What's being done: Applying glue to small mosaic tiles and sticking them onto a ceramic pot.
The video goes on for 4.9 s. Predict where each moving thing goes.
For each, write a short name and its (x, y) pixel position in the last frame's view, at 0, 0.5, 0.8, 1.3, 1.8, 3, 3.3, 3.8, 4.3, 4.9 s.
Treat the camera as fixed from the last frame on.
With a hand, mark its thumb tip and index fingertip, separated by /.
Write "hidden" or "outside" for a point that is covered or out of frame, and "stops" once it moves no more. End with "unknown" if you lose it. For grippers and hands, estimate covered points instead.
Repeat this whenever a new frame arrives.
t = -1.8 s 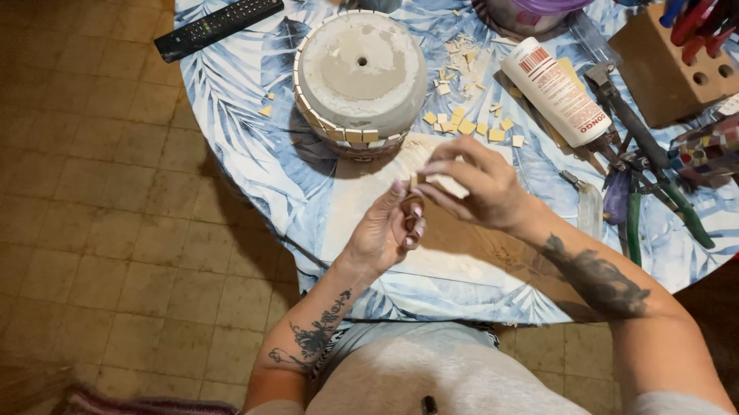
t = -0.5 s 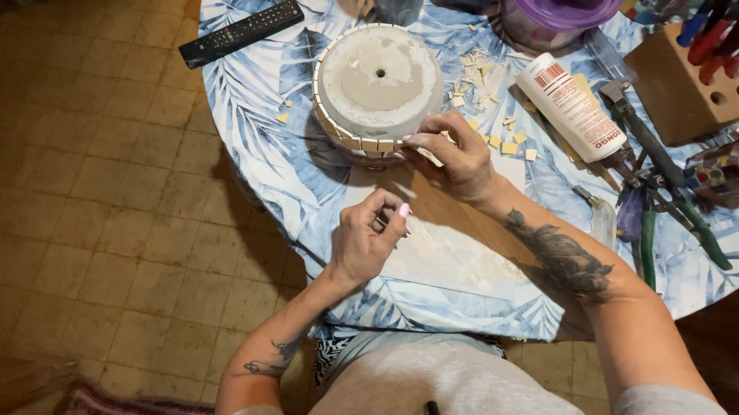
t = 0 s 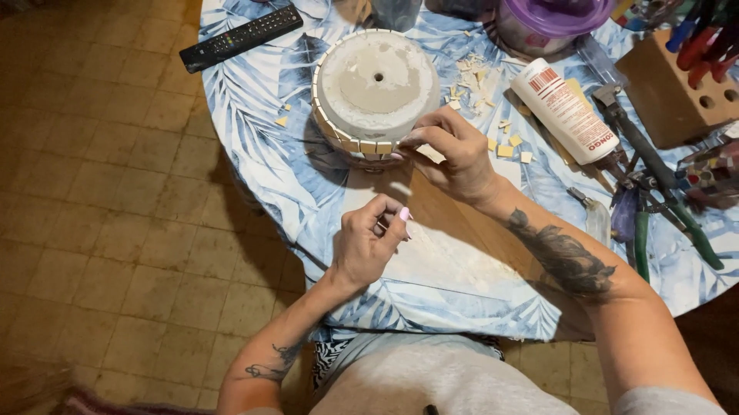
left hand: (406, 211)/(405, 223) (407, 215)/(406, 228) (408, 216)/(407, 230) (410, 217)/(409, 230) (411, 215)/(411, 225) (419, 149)/(386, 93) (420, 149)/(386, 93) (419, 149)/(386, 95) (419, 151)/(385, 95) (422, 160)/(386, 98)
right hand: (400, 142)/(407, 141) (399, 142)/(408, 138) (396, 143)/(407, 138) (397, 144)/(409, 138) (398, 143)/(409, 137) (414, 139)/(444, 131) (414, 138)/(444, 129) (412, 139)/(442, 128) (412, 138)/(442, 129) (452, 119)/(459, 130)

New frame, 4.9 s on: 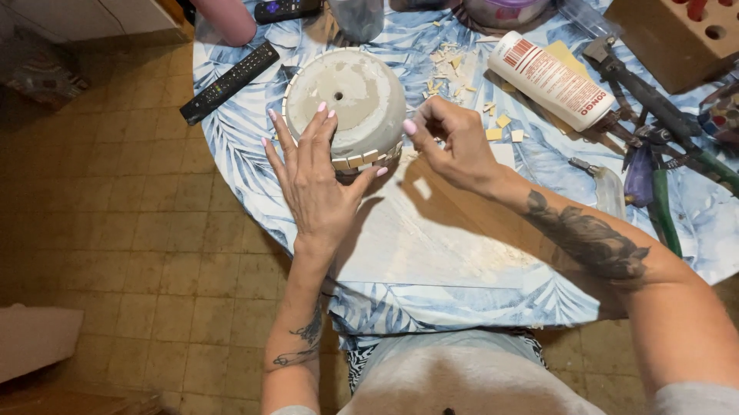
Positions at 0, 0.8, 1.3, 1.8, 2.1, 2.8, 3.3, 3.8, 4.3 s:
left hand: (385, 170)/(334, 120) (385, 159)/(334, 115) (376, 162)/(332, 119) stops
right hand: (405, 124)/(417, 133) (491, 104)/(498, 118) (387, 156)/(410, 148) (368, 158)/(396, 144) (367, 159)/(397, 145) (366, 158)/(397, 146) (367, 159)/(395, 147) (367, 159)/(395, 147) (373, 158)/(398, 148)

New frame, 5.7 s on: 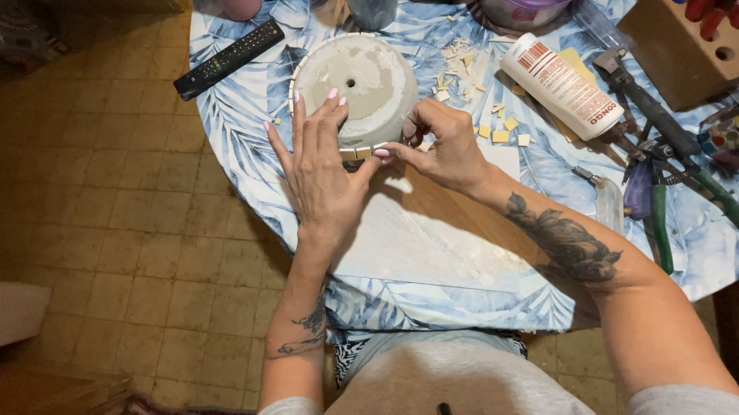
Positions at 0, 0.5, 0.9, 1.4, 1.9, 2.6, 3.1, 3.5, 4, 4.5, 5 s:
yellow mosaic tile with a white back: (442, 96) (442, 96) (442, 96) (442, 96) (442, 96) (442, 96) (442, 96) (442, 96) (444, 96) (468, 114) (471, 178)
left hand: (384, 153)/(346, 108) (387, 156)/(349, 109) (383, 163)/(350, 110) (386, 160)/(348, 107) (424, 226)/(405, 192) (469, 248)/(462, 218) (464, 234)/(454, 206) (460, 231)/(450, 203) (464, 227)/(456, 203) (454, 196)/(435, 159) (469, 195)/(462, 172)
right hand: (379, 150)/(411, 140) (380, 150)/(411, 141) (382, 148)/(411, 140) (384, 149)/(411, 137) (524, 101)/(521, 108) (499, 125)/(496, 120) (466, 127)/(466, 120) (458, 135)/(459, 125) (443, 102)/(463, 91) (466, 117)/(469, 134) (481, 174)/(482, 189)

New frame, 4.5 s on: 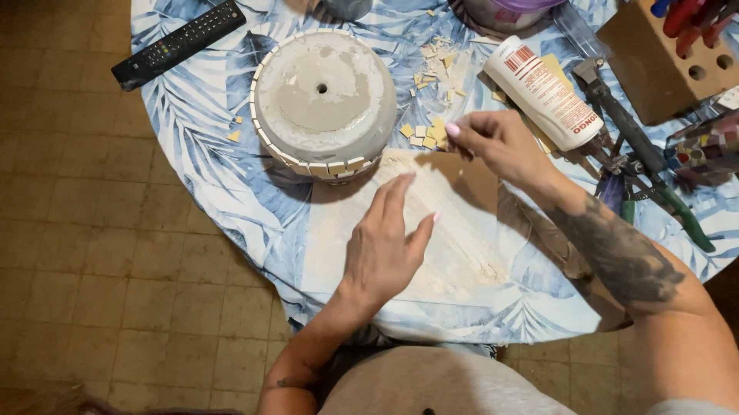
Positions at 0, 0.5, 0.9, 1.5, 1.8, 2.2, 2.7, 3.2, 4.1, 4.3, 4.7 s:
yellow mosaic tile with a white back: (448, 128) (450, 200) (447, 224) (459, 260) hidden hidden hidden hidden hidden hidden hidden
left hand: (431, 220)/(413, 178) (447, 221)/(441, 195) (445, 237)/(444, 212) (445, 302)/(442, 264) (448, 324)/(441, 272) (449, 336)/(442, 272) (448, 340)/(442, 274) (448, 344)/(442, 277) (452, 343)/(445, 274) stops
right hand: (446, 132)/(448, 149) (462, 199)/(461, 213) (455, 219)/(455, 230) (465, 264)/(473, 267) (448, 252)/(458, 256) (440, 233)/(454, 234) (406, 187)/(415, 188) (407, 188)/(418, 192) (472, 261)/(483, 265) (428, 211)/(439, 216) (471, 259)/(483, 263)

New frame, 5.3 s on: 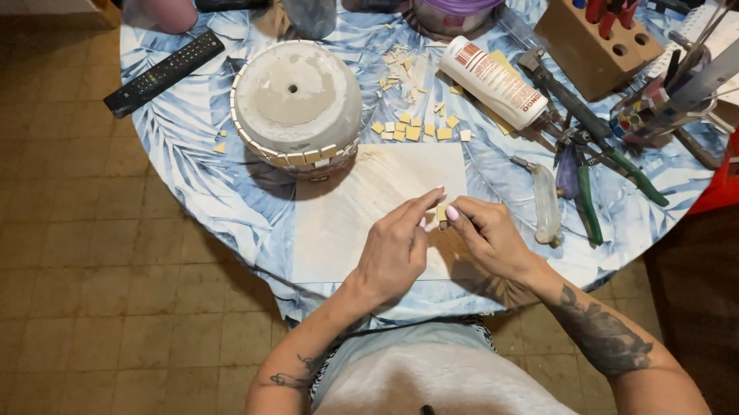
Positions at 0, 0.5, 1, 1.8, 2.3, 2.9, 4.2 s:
yellow mosaic tile with a white back: (442, 213) (437, 220) (442, 230) hidden hidden (444, 224) hidden
left hand: (415, 227)/(442, 191) (431, 227)/(432, 212) (433, 275)/(420, 230) (438, 299)/(418, 238) (438, 296)/(419, 237) (432, 239)/(442, 214) (433, 295)/(422, 242)
right hand: (447, 211)/(451, 229) (443, 207)/(453, 231) (445, 228)/(455, 235) (442, 226)/(450, 227) (452, 232)/(461, 232) (448, 215)/(454, 234) (379, 176)/(388, 177)

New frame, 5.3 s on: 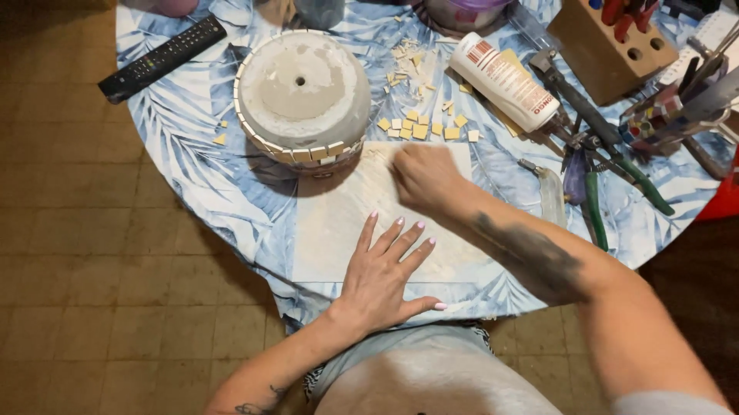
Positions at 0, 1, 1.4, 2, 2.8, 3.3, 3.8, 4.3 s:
left hand: (445, 306)/(432, 243) (443, 290)/(433, 234) (440, 234)/(464, 198) (447, 231)/(447, 210) (443, 302)/(429, 241) (442, 306)/(429, 241) stops
right hand: (397, 173)/(406, 175) (473, 241)/(482, 240) (462, 216)/(459, 235) (451, 218)/(459, 237) (376, 163)/(383, 165) (404, 191)/(413, 194) (445, 234)/(453, 231) (444, 231)/(452, 228)

